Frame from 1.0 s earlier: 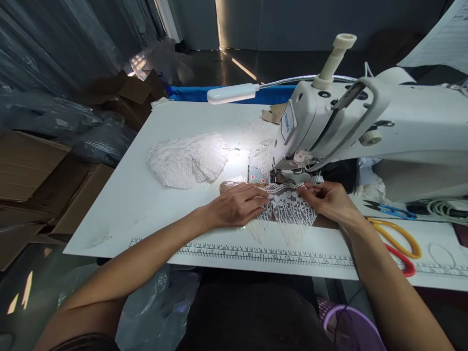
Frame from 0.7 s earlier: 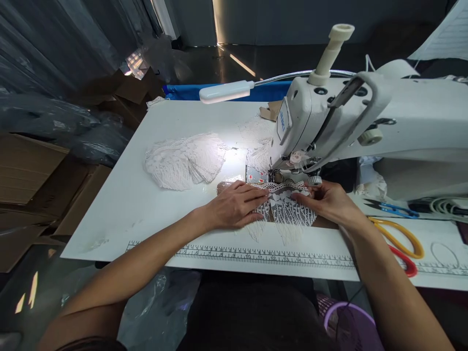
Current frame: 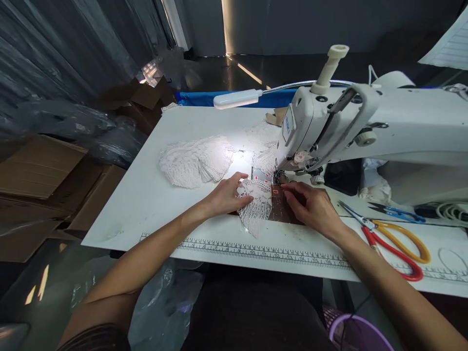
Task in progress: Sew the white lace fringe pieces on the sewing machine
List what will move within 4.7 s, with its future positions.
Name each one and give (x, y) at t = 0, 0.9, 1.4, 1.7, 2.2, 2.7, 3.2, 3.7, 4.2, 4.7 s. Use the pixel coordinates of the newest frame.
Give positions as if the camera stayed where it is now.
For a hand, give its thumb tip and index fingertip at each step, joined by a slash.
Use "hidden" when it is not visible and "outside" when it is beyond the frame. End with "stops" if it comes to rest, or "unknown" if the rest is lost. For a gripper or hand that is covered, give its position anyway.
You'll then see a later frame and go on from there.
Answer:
white lace fringe piece: (255, 200) (257, 204) (259, 205) (258, 204) (258, 204) (260, 209) (263, 207) (267, 203) stops
left hand: (256, 199)/(249, 179) (257, 196)/(248, 177) (256, 198)/(247, 178) (256, 198)/(248, 178) (252, 191)/(244, 174) (267, 198)/(267, 191) (271, 200)/(272, 185) (272, 197)/(276, 182) (273, 197)/(274, 182) (273, 198)/(275, 189)
right hand: (284, 195)/(277, 189) (282, 202)/(270, 194) (289, 205)/(274, 195) (285, 213)/(269, 207) (284, 213)/(268, 205) (284, 213)/(269, 206) (285, 209)/(270, 199) (286, 207)/(271, 197) stops

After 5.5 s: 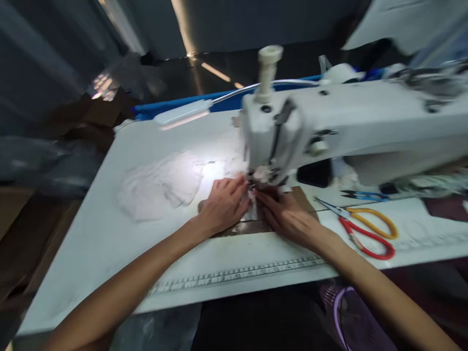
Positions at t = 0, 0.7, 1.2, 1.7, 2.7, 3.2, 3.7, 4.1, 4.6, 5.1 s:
white lace fringe piece: (249, 203) (243, 202) (238, 201) (240, 199) (239, 200) (240, 194) stops

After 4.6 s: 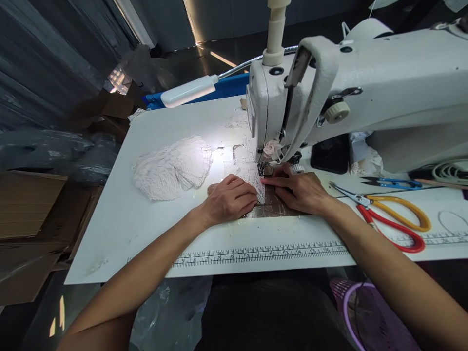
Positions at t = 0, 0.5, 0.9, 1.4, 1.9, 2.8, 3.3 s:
white lace fringe piece: (252, 176) (252, 178) (250, 173) (248, 172) (246, 166) (243, 156) (242, 153)
left hand: (257, 199)/(257, 201) (256, 201)/(255, 204) (254, 212)/(256, 206) (254, 211)/(256, 203) (256, 209)/(258, 194) (257, 202)/(260, 178) (259, 200)/(261, 176)

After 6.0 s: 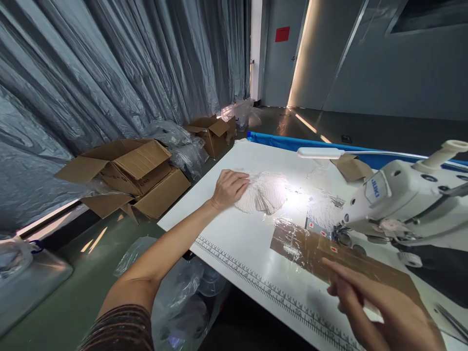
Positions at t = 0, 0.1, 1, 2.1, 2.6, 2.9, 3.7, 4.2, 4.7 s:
white lace fringe piece: (249, 189) (272, 195) (328, 257) (320, 255) (312, 249) (312, 252) stops
left hand: (248, 185)/(249, 186) (265, 207)/(264, 209) (317, 229)/(321, 222) (328, 246)/(316, 230) (313, 242)/(308, 219) (313, 245)/(306, 224) (315, 248)/(306, 226) (317, 243)/(305, 226) (313, 232)/(310, 220)
right hand: (338, 289)/(324, 262) (324, 275)/(312, 248) (366, 257)/(363, 266) (343, 237)/(330, 237) (339, 258)/(326, 240) (344, 264)/(328, 245) (347, 278)/(327, 261) stops

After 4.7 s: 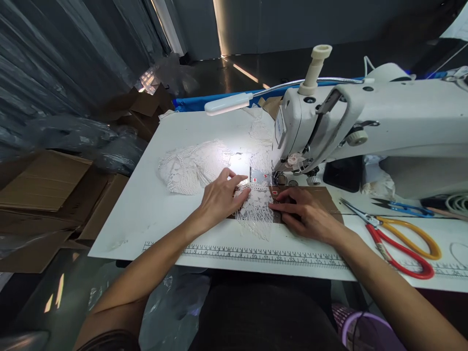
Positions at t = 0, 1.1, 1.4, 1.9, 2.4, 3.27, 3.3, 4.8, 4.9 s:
white lace fringe piece: (257, 210) (256, 210) (257, 215) (258, 215) (260, 217) (259, 204) (259, 204) (264, 204) (265, 204)
left hand: (251, 190)/(249, 180) (262, 193)/(255, 193) (265, 201)/(262, 193) (269, 204)/(273, 178) (270, 203)/(274, 177) (265, 183)/(266, 175) (265, 183)/(266, 175) (270, 195)/(275, 184) (271, 196)/(276, 184)
right hand: (283, 215)/(269, 210) (282, 209)/(269, 195) (267, 203)/(264, 184) (270, 203)/(266, 192) (273, 196)/(269, 185) (284, 217)/(269, 207) (284, 217)/(269, 207) (284, 203)/(272, 195) (285, 203)/(272, 196)

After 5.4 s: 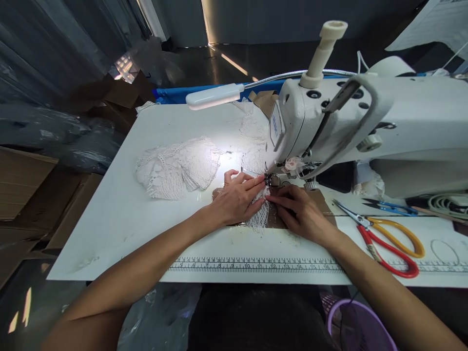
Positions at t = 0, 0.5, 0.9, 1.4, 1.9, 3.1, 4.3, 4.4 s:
white lace fringe piece: (258, 210) (259, 210) (260, 206) (252, 193) (258, 193) (259, 192) (257, 183) (256, 181)
left hand: (264, 202)/(268, 187) (264, 199)/(267, 191) (265, 193)/(266, 184) (251, 168)/(253, 168) (260, 213)/(257, 214) (265, 207)/(267, 206) (265, 210)/(263, 212) (265, 208)/(264, 209)
right hand: (278, 209)/(265, 199) (279, 208)/(266, 197) (278, 201)/(266, 191) (286, 205)/(273, 189) (291, 206)/(276, 200) (288, 189)/(278, 184) (280, 203)/(265, 196) (279, 201)/(265, 193)

